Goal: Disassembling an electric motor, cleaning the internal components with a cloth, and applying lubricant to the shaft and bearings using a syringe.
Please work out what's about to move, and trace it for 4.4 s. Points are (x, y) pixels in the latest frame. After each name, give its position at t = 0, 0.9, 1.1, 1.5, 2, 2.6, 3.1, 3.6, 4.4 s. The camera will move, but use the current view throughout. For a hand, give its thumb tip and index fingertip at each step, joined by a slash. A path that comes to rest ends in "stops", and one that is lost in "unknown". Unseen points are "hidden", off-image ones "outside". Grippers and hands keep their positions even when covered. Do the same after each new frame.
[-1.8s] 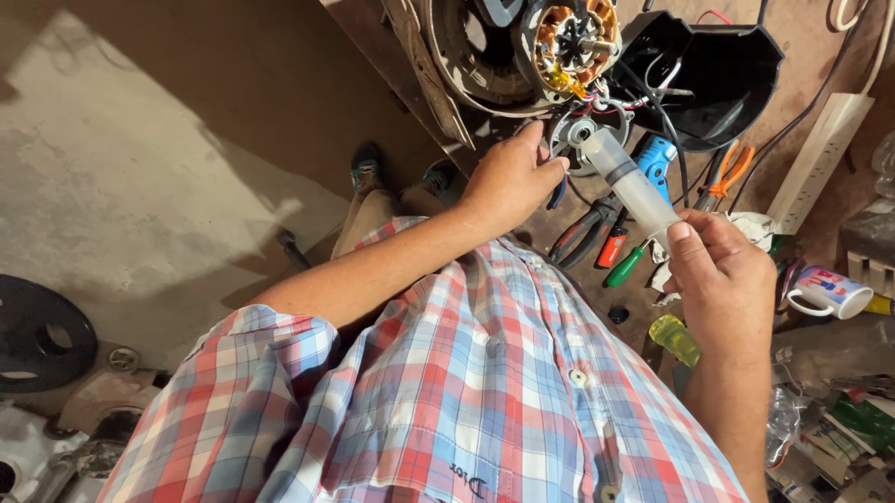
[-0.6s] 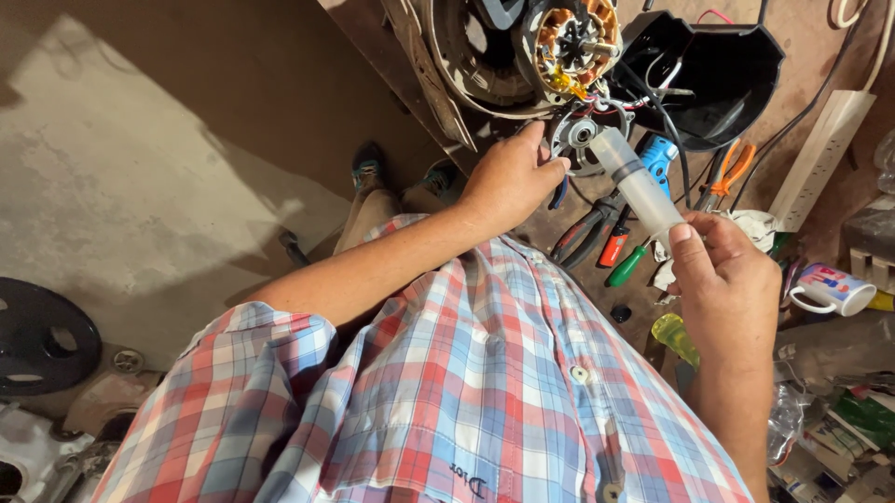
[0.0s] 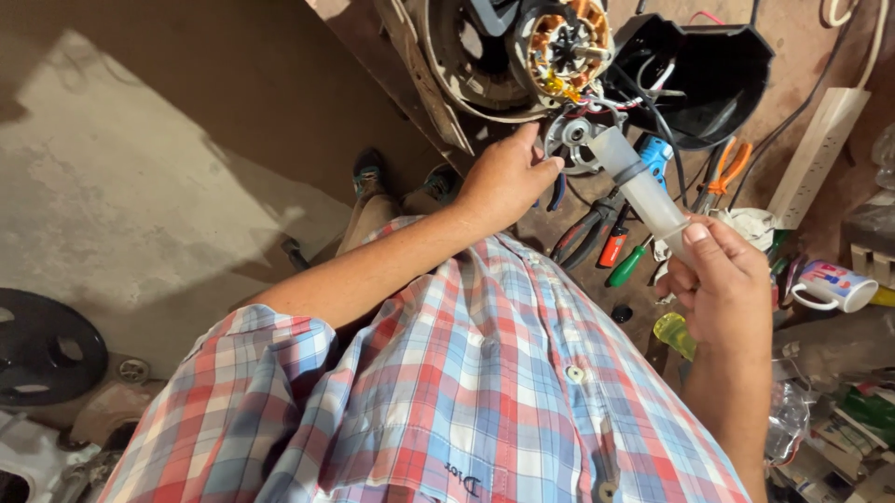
clear plastic syringe: (643, 193) (626, 183) (619, 181) (621, 180) (626, 181) (631, 177) (630, 177) (628, 179) (643, 274)
left hand: (559, 161)/(538, 166) (558, 158)/(548, 152) (555, 157)/(551, 150) (555, 155)/(554, 136) (554, 156)/(551, 140) (554, 159)/(545, 149) (552, 159)/(544, 149) (555, 159)/(542, 131) (520, 183)/(506, 148)
right hand: (689, 231)/(671, 224) (663, 226)/(658, 220) (657, 224)/(657, 216) (653, 224)/(663, 207) (650, 230)/(668, 197) (662, 223)/(675, 196) (662, 224)/(674, 198) (661, 227)/(674, 201) (642, 319)/(643, 294)

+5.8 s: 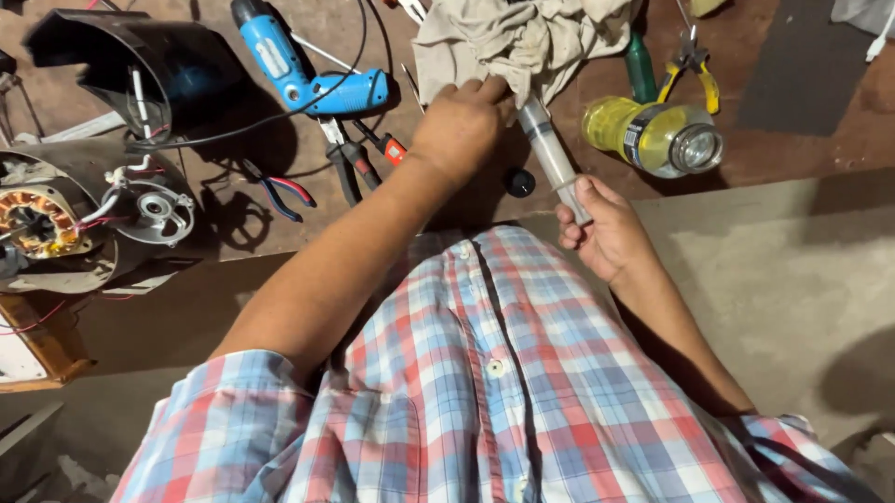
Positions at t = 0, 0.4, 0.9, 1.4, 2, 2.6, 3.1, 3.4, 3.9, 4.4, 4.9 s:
clear plastic syringe: (551, 155) (559, 159) (549, 137) (536, 112) hidden hidden hidden hidden (552, 146) stops
black bottle cap: (519, 183) (519, 183) (529, 180) (584, 169) hidden hidden hidden hidden (695, 127) (515, 184) (509, 188)
left hand: (494, 130)/(501, 115) (483, 105)/(487, 95) (515, 198)/(519, 162) (583, 202)/(583, 138) (666, 124)/(706, 107) (671, 123)/(689, 129) (680, 118)/(694, 133) (663, 127)/(705, 109) (670, 163)/(704, 81) (528, 201)/(520, 171) (538, 175)/(552, 142)
right hand: (579, 180)/(572, 188) (589, 194)/(584, 182) (565, 178)/(588, 142) (567, 186)/(600, 151) (587, 186)/(608, 187) (588, 178)/(613, 189) (578, 178)/(605, 181) (589, 183)/(602, 169) (587, 180)/(601, 170) (603, 194)/(621, 161) (594, 190)/(602, 158)

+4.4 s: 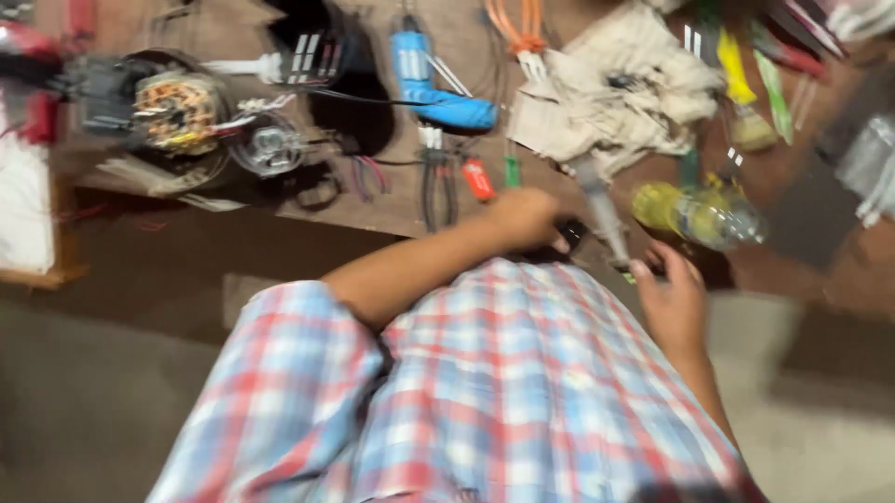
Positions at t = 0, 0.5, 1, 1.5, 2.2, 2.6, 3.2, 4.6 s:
stator with copper windings: (178, 112) (178, 112) (178, 112) (178, 112) (195, 116) (195, 120) (183, 90) (152, 70)
rotor assembly with black arm: (105, 95) (105, 95) (105, 95) (105, 95) (90, 75) (78, 74) (108, 127) (128, 140)
left hand: (572, 252)/(570, 227) (581, 237)/(600, 215) (384, 250)/(377, 211) (140, 196)/(97, 132) (180, 150)/(177, 57) (189, 147)/(182, 51) (162, 128)/(180, 29) (130, 81)/(161, 60)
right hand: (635, 268)/(656, 246) (635, 257)/(646, 234) (525, 220)/(529, 189) (332, 207)/(343, 176) (290, 217)/(306, 197) (247, 204)/(257, 201) (201, 179)/(230, 152) (192, 123)/(201, 112)

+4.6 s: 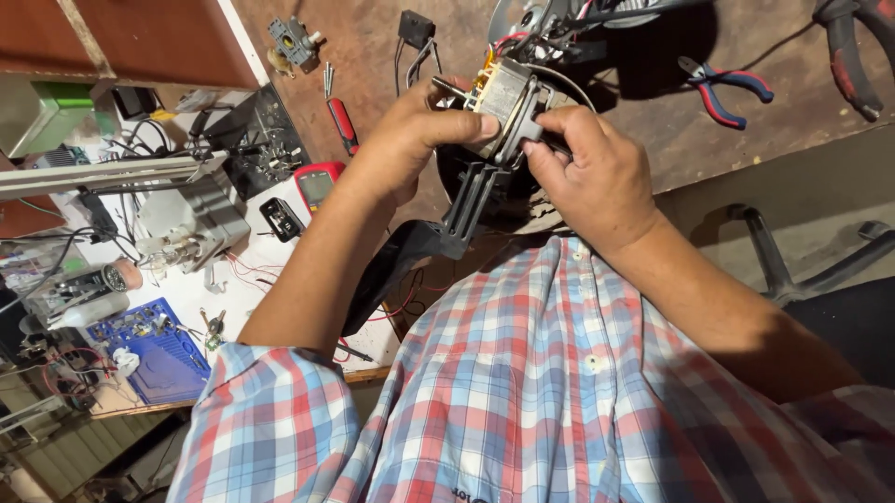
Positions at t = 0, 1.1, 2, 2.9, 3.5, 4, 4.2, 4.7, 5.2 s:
stator with copper windings: (499, 102) (505, 84) (433, 40) (453, 39) (441, 47) stops
silver motor end cover: (615, 11) (534, 7) outside outside stops
rotor assembly with black arm: (473, 203) (500, 228) (511, 220) (524, 226) (508, 237) (506, 243) (504, 241) (512, 236) (519, 177)
left hand: (488, 128)/(480, 95) (486, 103)/(501, 86) (418, 38)/(422, 52) (461, 87)/outside (530, 190)/(516, 97) (556, 190)/(547, 137) (556, 175)/(547, 140) (551, 168)/(522, 147) (548, 214)/(482, 110)
right hand: (534, 144)/(546, 124) (581, 190)/(594, 181) (591, 194)/(619, 183) (607, 196)/(631, 183) (587, 202)/(606, 195) (574, 203)/(589, 193) (578, 203)/(593, 193) (580, 190)/(600, 180) (594, 179)/(615, 174)

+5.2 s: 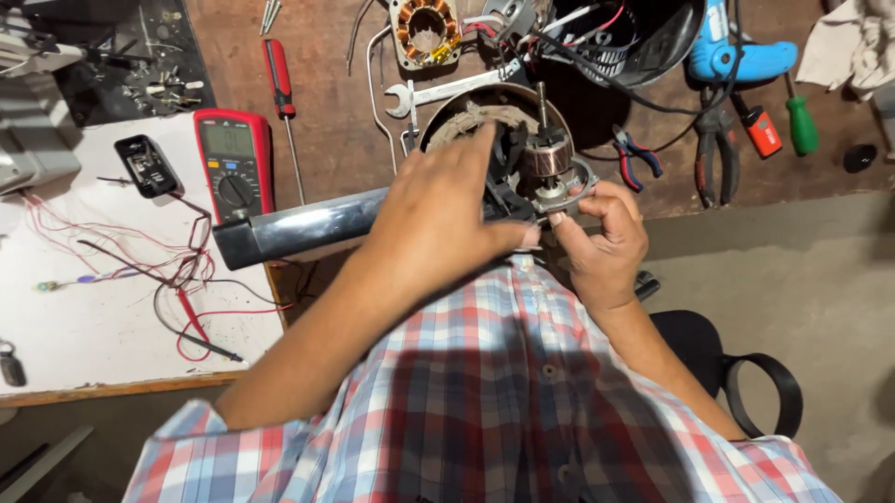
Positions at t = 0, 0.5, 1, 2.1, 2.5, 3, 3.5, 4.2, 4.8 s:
clear plastic syringe: hidden outside outside (889, 132) outside outside outside (723, 195) (673, 189)
rotor assembly with black arm: (503, 196) (518, 206) (490, 204) (460, 183) (463, 186) (490, 190) (477, 172) (509, 183) (480, 207)
left hand: (542, 238)/(493, 124) (543, 253)/(500, 166) (512, 266)/(470, 180) (464, 217)/(435, 179) (469, 211)/(438, 178) (517, 219)/(455, 180) (484, 192)/(453, 166) (566, 215)/(506, 176) (588, 234)/(524, 186)
right hand: (559, 212)/(580, 212) (580, 225)/(594, 208) (837, 207)/(848, 199) (877, 168)/outside outside outside outside (786, 223)/(780, 181) (735, 210)/(722, 164)

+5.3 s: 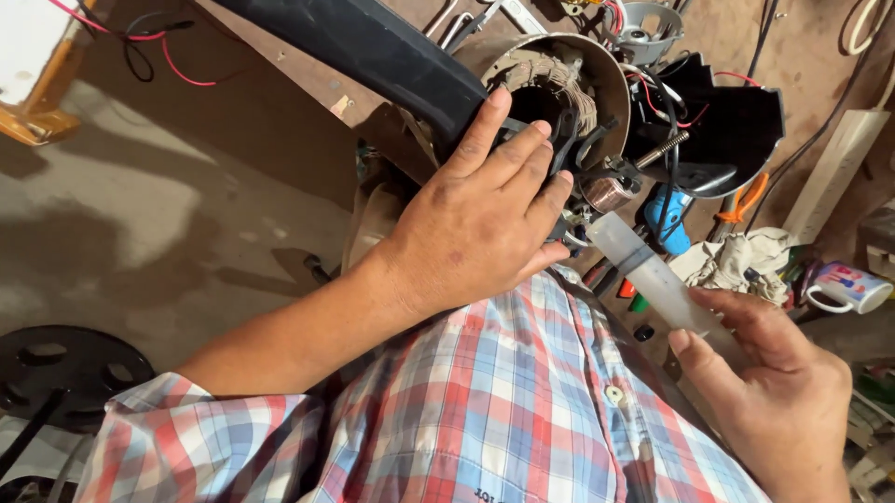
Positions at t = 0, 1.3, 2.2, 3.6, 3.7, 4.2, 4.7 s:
clear plastic syringe: (653, 281) (648, 279) (648, 277) (653, 274) (652, 274) (652, 271) (665, 257)
right hand: (680, 335)/(702, 297) (666, 336)/(693, 298) (668, 329)/(697, 293) (675, 323)/(700, 291) (675, 323)/(699, 290) (674, 313)/(700, 288) (679, 291)/(684, 275)

